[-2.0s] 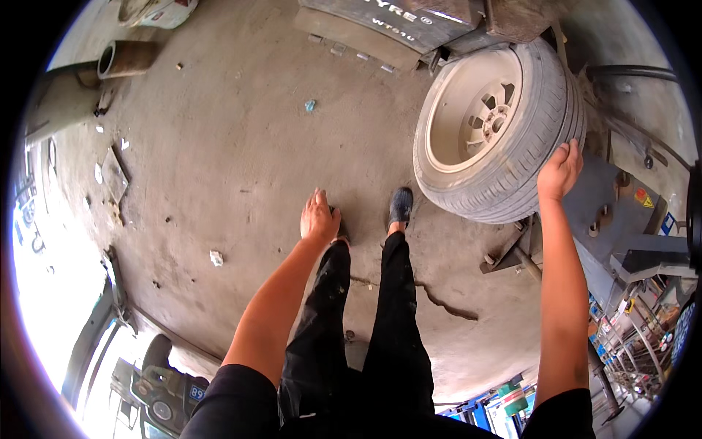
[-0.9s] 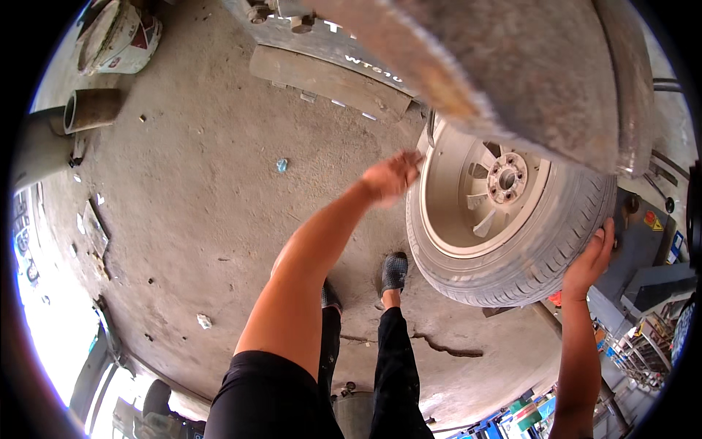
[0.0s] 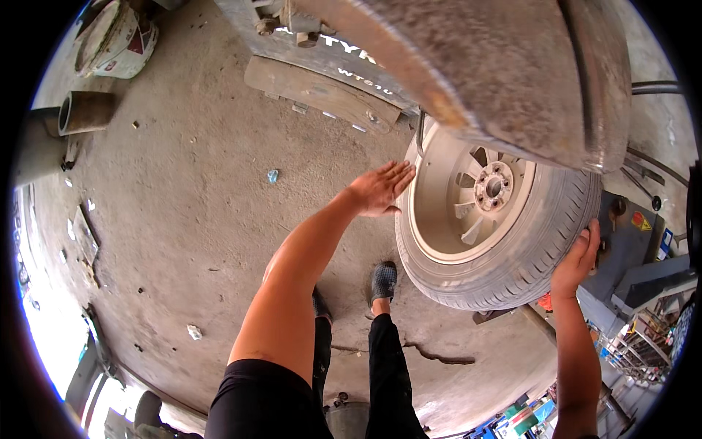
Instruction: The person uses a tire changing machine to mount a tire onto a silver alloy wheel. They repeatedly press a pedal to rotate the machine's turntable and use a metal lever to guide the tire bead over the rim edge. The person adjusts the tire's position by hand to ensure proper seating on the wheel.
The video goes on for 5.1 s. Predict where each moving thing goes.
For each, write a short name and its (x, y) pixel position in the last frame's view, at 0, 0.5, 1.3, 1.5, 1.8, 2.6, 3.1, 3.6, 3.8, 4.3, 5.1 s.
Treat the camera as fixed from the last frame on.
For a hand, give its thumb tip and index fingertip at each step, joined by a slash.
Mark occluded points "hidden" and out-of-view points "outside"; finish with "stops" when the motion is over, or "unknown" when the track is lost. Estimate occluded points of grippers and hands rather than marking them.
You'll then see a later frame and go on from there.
car tire on silver alloy wheel: (497, 209) (504, 216) (503, 210) (503, 210) (493, 196) (574, 209) stops
bead breaker arm with ball-knob metal lever: hidden hidden hidden hidden hidden (609, 158) (609, 158) (613, 154) (617, 158) (618, 159) (625, 166)
left hand: (404, 213)/(413, 171) (419, 196)/(417, 153) (354, 117)/(319, 82) (407, 189)/(407, 147) (269, 110)/(231, 118) (591, 200)/(594, 182) (578, 194)/(588, 170) stops
right hand: (585, 235)/(592, 221) (587, 241)/(595, 227) (586, 240)/(593, 226) (584, 238)/(593, 224) (568, 221)/(578, 207) (570, 247)/(568, 237) (668, 205)/(665, 200) (643, 177)/(638, 176) (644, 181)/(638, 179) (644, 170)/(636, 172) (643, 168)/(636, 167)

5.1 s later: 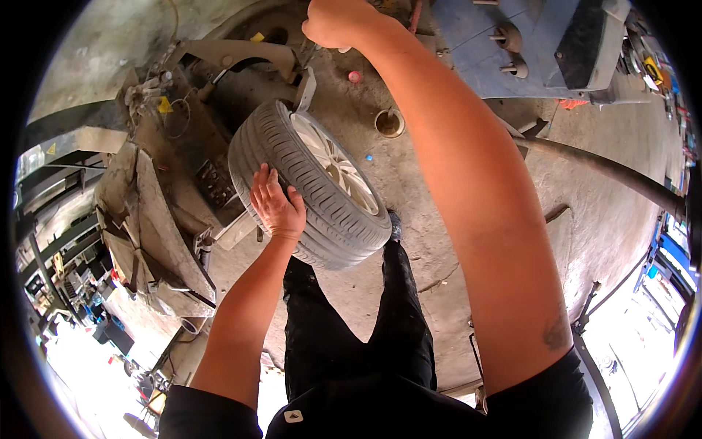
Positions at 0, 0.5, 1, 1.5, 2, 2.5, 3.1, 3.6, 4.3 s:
car tire on silver alloy wheel: (309, 184) (312, 185) (308, 199) (312, 194) (312, 196) (303, 199) stops
bead breaker arm with ball-knob metal lever: (310, 53) (310, 56) (299, 98) (276, 124) stops
left hand: (290, 187)/(274, 170) (290, 189)/(275, 170) (281, 206)/(267, 186) (279, 204)/(268, 187) (281, 203)/(270, 186) (284, 203)/(272, 185) (298, 199)/(283, 183) (283, 199)/(269, 184) (284, 197)/(270, 182)
right hand: (308, 24)/(316, 27) (306, 30)/(317, 29) (308, 68)/(324, 64) (299, 258)/(293, 250) (298, 259)/(293, 248) (299, 258)/(297, 252) (309, 254)/(306, 245) (298, 254)/(295, 245) (301, 256)/(300, 249)

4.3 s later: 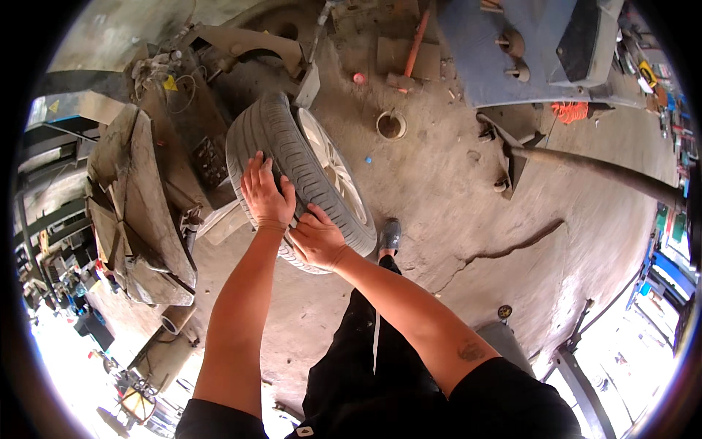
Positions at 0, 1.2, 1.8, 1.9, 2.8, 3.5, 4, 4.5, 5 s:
car tire on silver alloy wheel: (302, 182) (335, 239) (352, 284) (356, 287) (360, 260) (335, 221) (314, 209) (313, 189) (299, 179)
bead breaker arm with ball-knob metal lever: (319, 35) (319, 35) (319, 35) (319, 35) (319, 35) (319, 35) (319, 35) (377, 36) (343, 36)
left hand: (283, 176)/(270, 158) (377, 348)/(378, 334) (329, 307)/(340, 300) (332, 308)/(342, 302) (331, 280)/(346, 271) (324, 273)/(297, 264) (309, 234)/(276, 223) (273, 174)/(253, 167) (232, 133)/(227, 135)
right hand: (295, 243)/(294, 234) (370, 225)/(372, 225) (384, 269)/(381, 274) (383, 268)/(385, 276) (396, 243)/(386, 246) (400, 242)/(389, 239) (380, 129)/(396, 111) (427, 19)/(430, 16) (362, 6)/(367, 6)

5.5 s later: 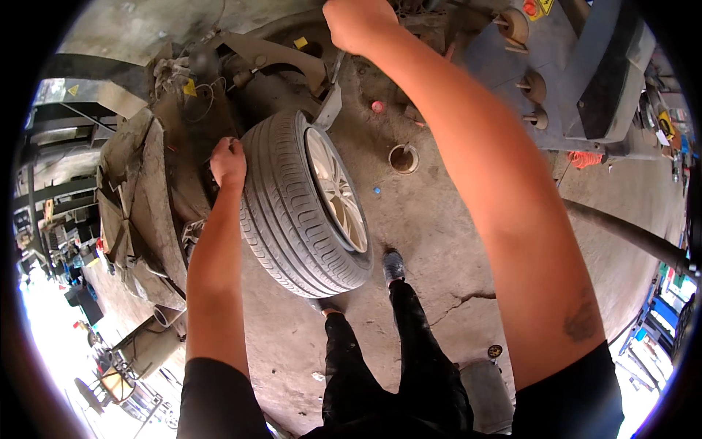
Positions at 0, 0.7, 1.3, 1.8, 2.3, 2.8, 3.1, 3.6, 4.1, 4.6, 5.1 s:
car tire on silver alloy wheel: (304, 204) (295, 208) (291, 207) (288, 205) (300, 201) (301, 203) (309, 203) (307, 211) (309, 217) (309, 215) (292, 218)
bead breaker arm with ball-knob metal lever: (338, 64) (338, 76) (332, 73) (335, 68) (336, 71) (319, 84) (319, 105) (313, 120) stops
left hand: (237, 142)/(233, 139) (292, 226)/(270, 199) unknown
right hand: (346, 28)/(346, 26) (362, 39)/(368, 37) (358, 40)/(367, 35) (359, 43)/(360, 43) (354, 48)/(349, 47) (333, 60)/(336, 62) (311, 66)/(337, 49) (390, 337)/(410, 326) (392, 340)/(410, 331) (396, 341)/(411, 332) (388, 310)/(395, 307)

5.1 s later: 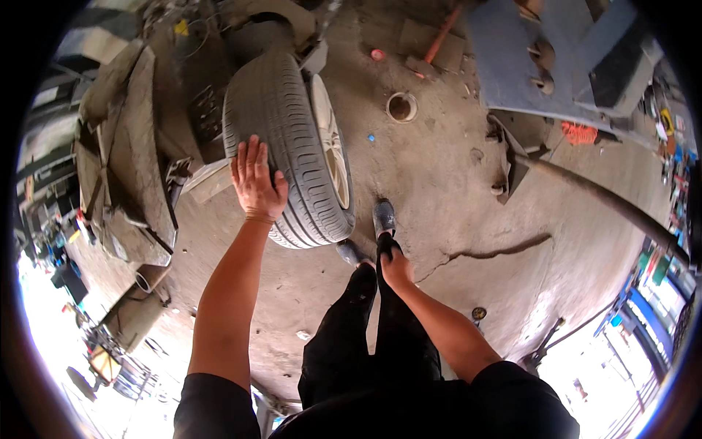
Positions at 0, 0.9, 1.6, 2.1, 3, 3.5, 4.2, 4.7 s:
car tire on silver alloy wheel: (290, 151) (279, 153) (307, 194) (302, 248) (328, 267) (331, 279) (365, 212) (304, 227)
bead breaker arm with ball-knob metal lever: (327, 20) (351, 2) (340, 12) (360, 71) stops
left hand: (279, 170)/(264, 142) (291, 177)/(275, 149) (335, 279)/(328, 268) (332, 311)/(328, 310) (311, 314)/(312, 308) (338, 326)/(334, 311) (286, 218)/(299, 211) (310, 240)/(265, 234)
right hand: (384, 258)/(390, 256) outside outside (277, 232)/(269, 224) (300, 268)/(296, 250) (299, 292)/(303, 277) (443, 247)/(446, 239) (372, 242)/(373, 236)

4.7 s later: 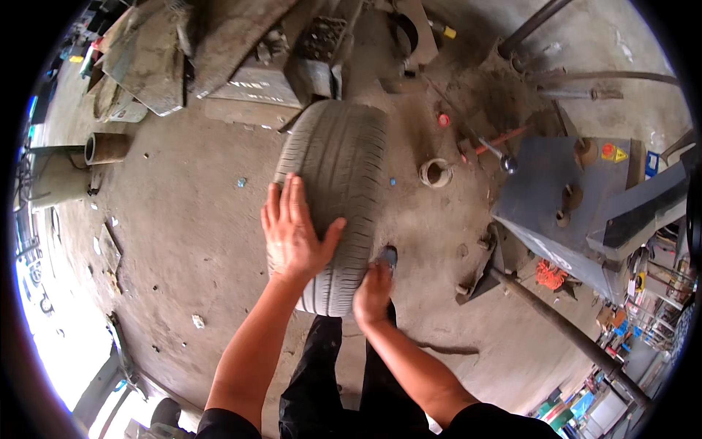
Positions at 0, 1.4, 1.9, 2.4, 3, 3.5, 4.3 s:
car tire on silver alloy wheel: (329, 206) (387, 147) (394, 116) (405, 105) (382, 108) (380, 113) (409, 122)
bead breaker arm with ball-knob metal lever: (464, 121) (510, 108) (518, 114) (506, 62) (500, 70) (503, 75) (505, 72)
left hand: (338, 221)/(299, 179) (418, 178)/(403, 133) (416, 86)/(409, 52) (407, 78)/(407, 48) (407, 87)/(401, 60) (416, 97)/(409, 71) (403, 92)/(404, 69)
right hand: (377, 266)/(377, 262) (555, 146)/(555, 145) (552, 147)/(552, 144) (541, 51)/(537, 50) (545, 66)/(547, 71) (545, 66)/(546, 60) (546, 63)/(541, 65)

